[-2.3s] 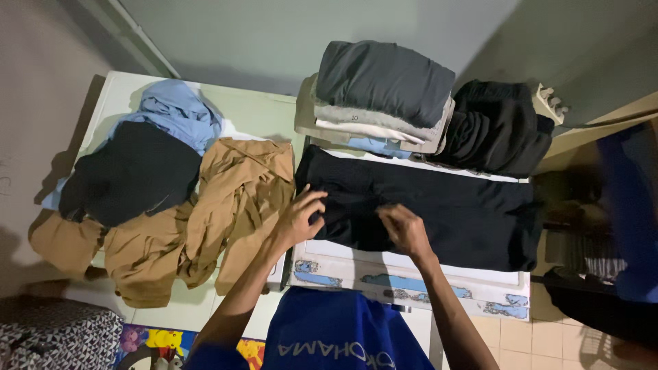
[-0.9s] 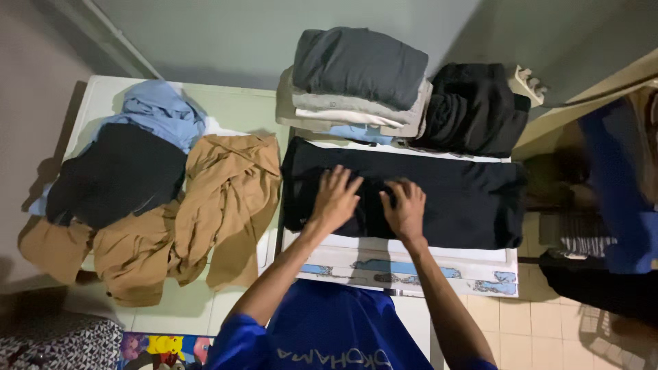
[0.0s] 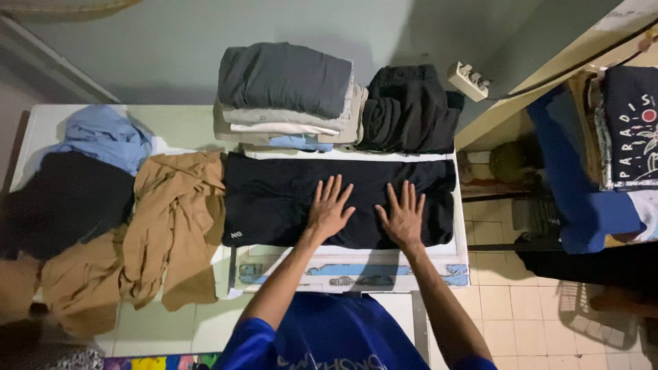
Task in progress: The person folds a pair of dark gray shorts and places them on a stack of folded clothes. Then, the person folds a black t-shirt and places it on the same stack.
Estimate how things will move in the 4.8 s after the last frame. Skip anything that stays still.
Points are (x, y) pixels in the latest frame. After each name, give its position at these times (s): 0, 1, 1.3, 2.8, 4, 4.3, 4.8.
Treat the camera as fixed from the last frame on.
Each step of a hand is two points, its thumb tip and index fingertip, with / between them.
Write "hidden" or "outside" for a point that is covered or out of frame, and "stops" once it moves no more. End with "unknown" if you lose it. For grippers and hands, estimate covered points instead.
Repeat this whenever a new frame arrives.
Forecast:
black shorts with NG logo: (340, 202) (344, 203) (346, 206) (318, 205) (312, 205) (316, 208) (319, 206)
left hand: (353, 208)/(350, 184) (439, 250)/(446, 221) (439, 253)/(456, 227) (365, 182)/(356, 166) (395, 232)/(397, 205) (397, 238)/(398, 211) (399, 235)/(399, 218)
right hand: (377, 207)/(390, 184) (444, 181)/(456, 164) (447, 180)/(454, 168) (372, 238)/(376, 216) (405, 181)/(404, 175) (398, 173)/(400, 166) (379, 172)/(378, 165)

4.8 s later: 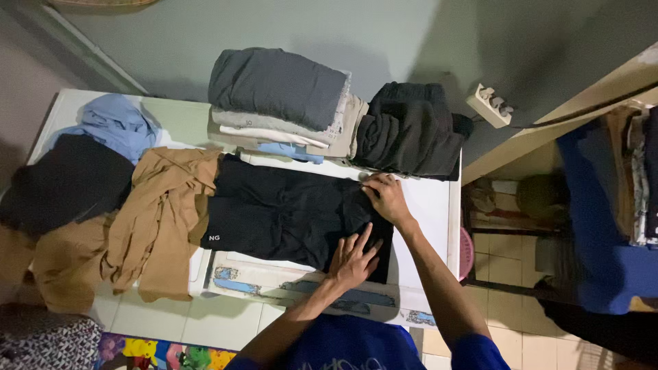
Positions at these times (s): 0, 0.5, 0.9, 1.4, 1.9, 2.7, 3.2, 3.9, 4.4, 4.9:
left hand: (377, 259)/(380, 241) (375, 219)/(382, 209) (379, 198)/(379, 194) (375, 210)/(378, 191) (367, 199)/(363, 192) (373, 221)/(374, 202) (348, 268)/(353, 257) (345, 259)/(343, 255) (381, 252)/(386, 237) (377, 269)/(379, 241)
right hand: (365, 190)/(365, 183) (400, 213)/(402, 201) (397, 219)/(398, 213) (392, 216)/(397, 205) (385, 201)/(389, 195) (393, 207)/(402, 195) (367, 272)/(370, 253) (383, 258)/(384, 249) (378, 202)/(380, 186) (360, 190)/(366, 183)

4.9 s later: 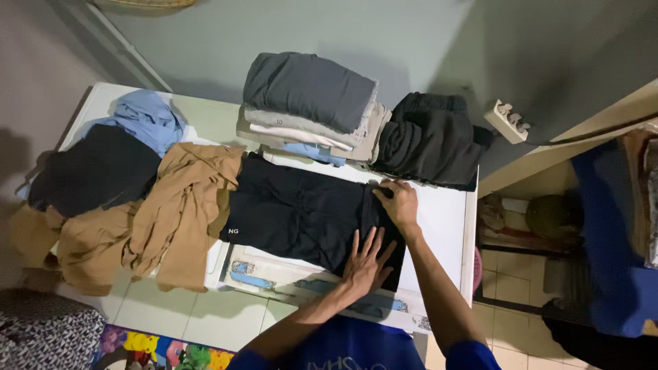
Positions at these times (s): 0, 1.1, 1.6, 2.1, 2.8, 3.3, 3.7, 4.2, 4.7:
black shorts with NG logo: (314, 218) (333, 222) (345, 225) (330, 222) (330, 218) (329, 218) (327, 224) stops
left hand: (390, 268)/(393, 240) (422, 278)/(420, 277) (425, 282)/(417, 277) (357, 261)/(355, 251) (372, 218)/(371, 211) (375, 186)/(374, 184) (372, 192)/(370, 191) (375, 224)/(377, 215) (354, 278)/(360, 263)
right hand: (376, 190)/(381, 184) (441, 205)/(443, 205) (444, 193)/(448, 195) (369, 197)/(377, 192) (400, 199)/(403, 192) (394, 189)/(401, 188) (394, 192)/(397, 193) (402, 194)/(402, 189) (387, 250)/(393, 231)

